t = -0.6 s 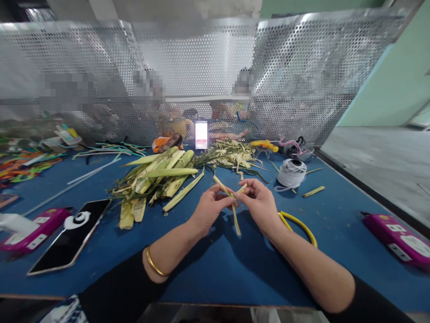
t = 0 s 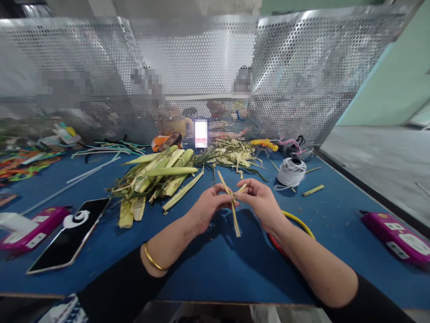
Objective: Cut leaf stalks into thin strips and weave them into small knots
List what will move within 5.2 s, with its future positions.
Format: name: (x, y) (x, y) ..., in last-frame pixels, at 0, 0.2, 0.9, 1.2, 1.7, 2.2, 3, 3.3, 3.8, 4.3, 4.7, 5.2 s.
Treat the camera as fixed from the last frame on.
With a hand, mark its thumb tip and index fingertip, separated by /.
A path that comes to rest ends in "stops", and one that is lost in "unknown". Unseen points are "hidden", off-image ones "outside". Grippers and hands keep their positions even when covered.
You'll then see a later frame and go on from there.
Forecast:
knot of thin leaf strips: (232, 197) (230, 198) (232, 198) (230, 197) (230, 197) (207, 177) (205, 179) (217, 186) (216, 188) (224, 192) (223, 194) (228, 195)
left hand: (237, 197)/(232, 194) (235, 199)/(231, 195) (238, 199)/(238, 202) (236, 197)/(236, 203) (236, 196)/(235, 202) (212, 176)/(213, 181) (208, 175)/(212, 180) (223, 186)/(227, 187) (218, 187)/(221, 191) (229, 190)/(235, 189) (225, 190)/(228, 194) (230, 191)/(237, 190)
right hand: (233, 193)/(237, 187) (232, 195)/(236, 188) (234, 194)/(240, 193) (233, 193)/(237, 188) (236, 192)/(235, 197) (245, 181)/(241, 176) (231, 188)/(232, 192) (234, 184)/(237, 190) (253, 167)/(256, 172) (240, 175)/(242, 181) (252, 165)/(255, 171) (247, 169)/(247, 176)

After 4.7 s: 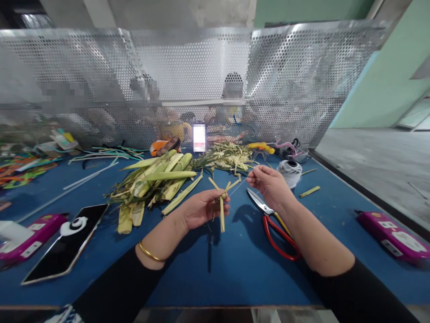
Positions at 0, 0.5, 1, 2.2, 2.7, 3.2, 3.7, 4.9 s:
left hand: (224, 193)/(227, 197) (229, 194)/(236, 192) (221, 190)/(225, 192) (230, 205)/(229, 209) (226, 191)/(226, 194) (226, 204)/(226, 211) (226, 188)/(225, 187) (220, 197)/(222, 200)
right hand: (250, 168)/(253, 174) (245, 172)/(246, 178) (251, 168)/(255, 174) (232, 195)/(232, 199) (227, 193)/(233, 200) (231, 194)/(233, 202) (224, 192)/(229, 200) (228, 195)/(231, 204)

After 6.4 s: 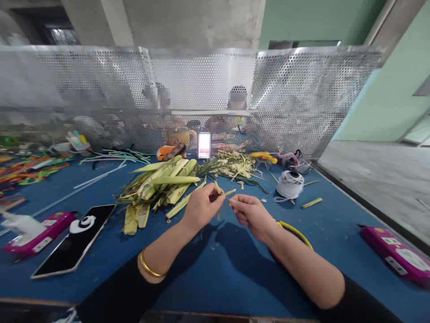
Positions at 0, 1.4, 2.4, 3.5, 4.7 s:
knot of thin leaf strips: (221, 193) (227, 217) (227, 220) (231, 222) (231, 223)
left hand: (223, 196)/(223, 197) (223, 215)/(223, 220) (226, 207)/(226, 213) (235, 216)/(233, 218) (235, 212)/(232, 214)
right hand: (229, 201)/(232, 207) (232, 212)/(230, 217) (232, 216)/(231, 221) (234, 200)/(235, 204) (235, 214)/(236, 217)

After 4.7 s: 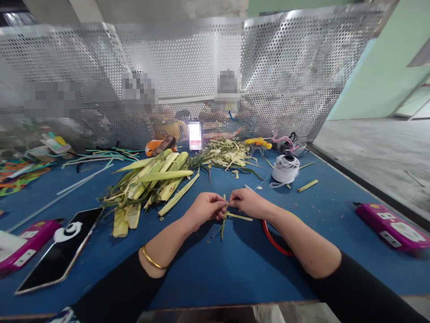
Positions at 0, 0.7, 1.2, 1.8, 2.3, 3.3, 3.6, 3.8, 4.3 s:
knot of thin leaf strips: (226, 214) (226, 213) (227, 211) (222, 189) (223, 192) (226, 187) (221, 189) (218, 192) (222, 193)
left hand: (230, 204)/(227, 206) (229, 206)/(227, 207) (230, 201)/(225, 204) (219, 184)/(216, 189) (220, 188)/(220, 191) (224, 192)/(225, 186) (227, 191)/(229, 187) (221, 188)/(222, 188) (222, 190)/(222, 190)
right hand: (231, 205)/(232, 208) (230, 198)/(229, 201) (228, 205)/(228, 207) (222, 187)/(225, 189) (220, 192)/(227, 197) (228, 188)/(233, 195) (224, 199)/(220, 192) (230, 188)/(225, 186) (220, 201)/(219, 198)

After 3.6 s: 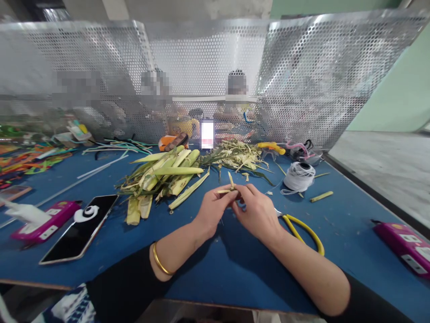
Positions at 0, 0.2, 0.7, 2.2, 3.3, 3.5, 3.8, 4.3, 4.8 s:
knot of thin leaf strips: (233, 189) (229, 192) (233, 193) (230, 194) (221, 194) (220, 193) (218, 191) (212, 182) (215, 185)
scissors with red and yellow handles: (285, 223) (285, 223) (285, 223) (285, 223) (285, 223) (281, 223) (279, 216) (236, 200) (246, 204)
left hand: (240, 192)/(241, 188) (232, 188)/(234, 189) (234, 191)/(233, 191) (233, 190)/(231, 193) (224, 193)/(223, 195) (222, 191)/(222, 194) (221, 189)/(219, 191) (214, 179)/(213, 184) (219, 182)/(217, 187)
right hand: (235, 199)/(231, 192) (242, 189)/(237, 187) (231, 201)/(229, 198) (236, 195)/(240, 201) (278, 207)/(278, 204) (293, 236)/(286, 222) (287, 226)/(279, 204) (244, 206)/(237, 203) (236, 210)/(242, 213)

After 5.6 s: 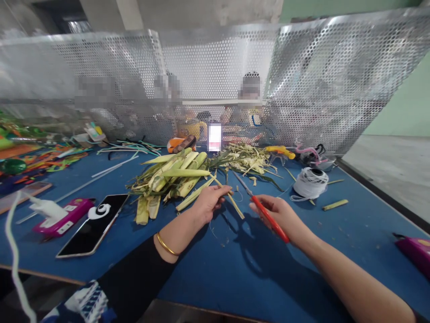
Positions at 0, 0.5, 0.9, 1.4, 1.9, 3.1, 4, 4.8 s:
knot of thin leaf strips: (227, 192) (233, 194) (230, 191) (232, 194) (229, 184) (219, 179) stops
scissors with red and yellow handles: (259, 206) (264, 207) (264, 203) (264, 207) (270, 198) (259, 206) (260, 205) (267, 202)
left hand: (232, 188)/(230, 192) (237, 192)/(235, 194) (232, 186)/(234, 191) (235, 192)/(236, 197) (228, 182)/(230, 181) (223, 175)/(220, 178) (221, 174)/(218, 176) (215, 176)/(216, 177)
right hand: (246, 206)/(249, 208) (255, 214)/(254, 212) (256, 211)/(254, 210) (254, 213)/(255, 216) (261, 207)/(251, 196) (256, 212)/(250, 200) (255, 210)/(252, 205) (260, 210)/(258, 201)

